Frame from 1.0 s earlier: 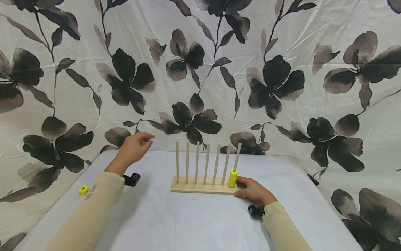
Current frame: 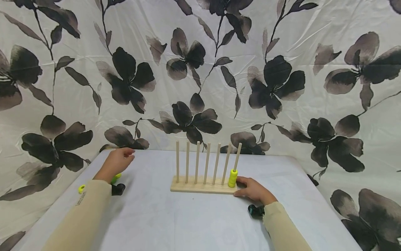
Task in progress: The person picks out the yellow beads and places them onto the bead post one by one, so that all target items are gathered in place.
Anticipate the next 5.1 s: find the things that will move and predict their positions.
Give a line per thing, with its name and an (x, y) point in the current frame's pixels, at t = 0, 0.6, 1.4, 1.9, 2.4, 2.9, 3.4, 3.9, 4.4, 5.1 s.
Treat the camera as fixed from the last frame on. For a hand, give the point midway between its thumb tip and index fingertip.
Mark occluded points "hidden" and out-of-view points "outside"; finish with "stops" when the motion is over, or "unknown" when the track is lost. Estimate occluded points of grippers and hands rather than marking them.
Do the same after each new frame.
yellow bead: (118, 176) hidden hidden hidden (123, 172) (126, 168) (129, 165) (136, 160) (144, 154) (157, 148)
left hand: (130, 153) (123, 162) (118, 169) (117, 172) (117, 172) (122, 169) (126, 165) (135, 159) (143, 153) (153, 148)

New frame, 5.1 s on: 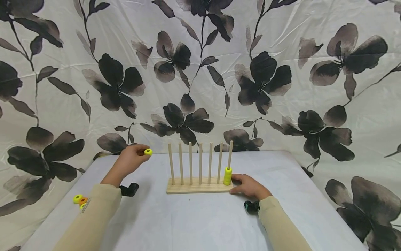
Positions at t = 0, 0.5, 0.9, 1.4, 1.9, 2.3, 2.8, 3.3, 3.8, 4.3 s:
yellow bead: (148, 152) (155, 147) (161, 144) (170, 141) (179, 141) (188, 140) (198, 138) (209, 136) (218, 136) (226, 137)
left hand: (145, 151) (152, 147) (157, 145) (166, 142) (175, 140) (184, 140) (193, 138) (204, 136) (213, 136) (221, 136)

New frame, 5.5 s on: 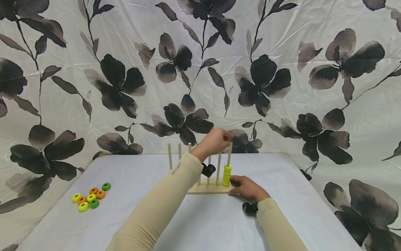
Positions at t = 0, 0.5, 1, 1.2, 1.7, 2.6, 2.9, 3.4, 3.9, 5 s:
left hand: (225, 140) (220, 137) (205, 137) (199, 137) (182, 139) (155, 144) (146, 148) (131, 153) (121, 161) (98, 179)

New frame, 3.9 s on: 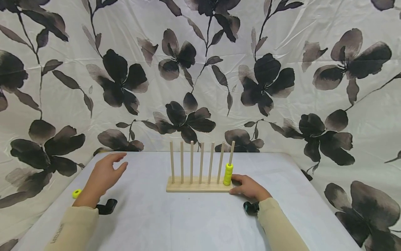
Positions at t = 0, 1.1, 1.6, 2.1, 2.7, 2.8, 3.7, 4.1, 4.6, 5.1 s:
yellow bead: (84, 203) (84, 203) (84, 203) (84, 203) (86, 200) (87, 200) (87, 201) (88, 196) (94, 191) (106, 185)
left hand: (122, 158) (99, 176) (89, 185) (83, 195) (84, 200) (84, 201) (84, 202) (86, 197) (93, 190) (105, 184)

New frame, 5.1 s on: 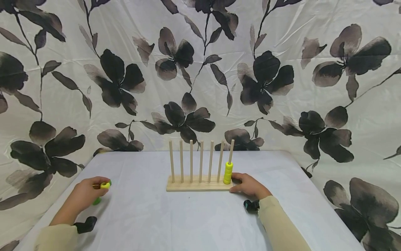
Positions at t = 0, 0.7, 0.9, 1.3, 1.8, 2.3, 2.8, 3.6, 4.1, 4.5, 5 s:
yellow bead: (105, 185) (121, 179) (125, 177) (135, 174) (149, 170) (164, 166) (174, 165) (187, 162) (194, 157) (201, 149) (208, 143)
left hand: (105, 184) (120, 179) (125, 178) (135, 173) (146, 170) (161, 165) (170, 164) (184, 161) (191, 157) (198, 150) (205, 143)

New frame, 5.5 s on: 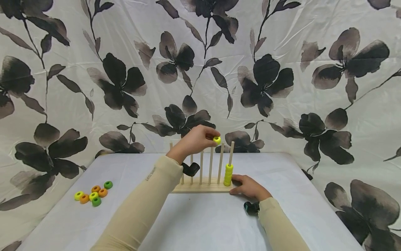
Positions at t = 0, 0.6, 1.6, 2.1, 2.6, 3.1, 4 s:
yellow bead: (217, 140) (224, 138) (232, 139) (233, 140) (230, 163) stops
left hand: (213, 140) (220, 138) (227, 139) (228, 142) (228, 142) (223, 138) (203, 138)

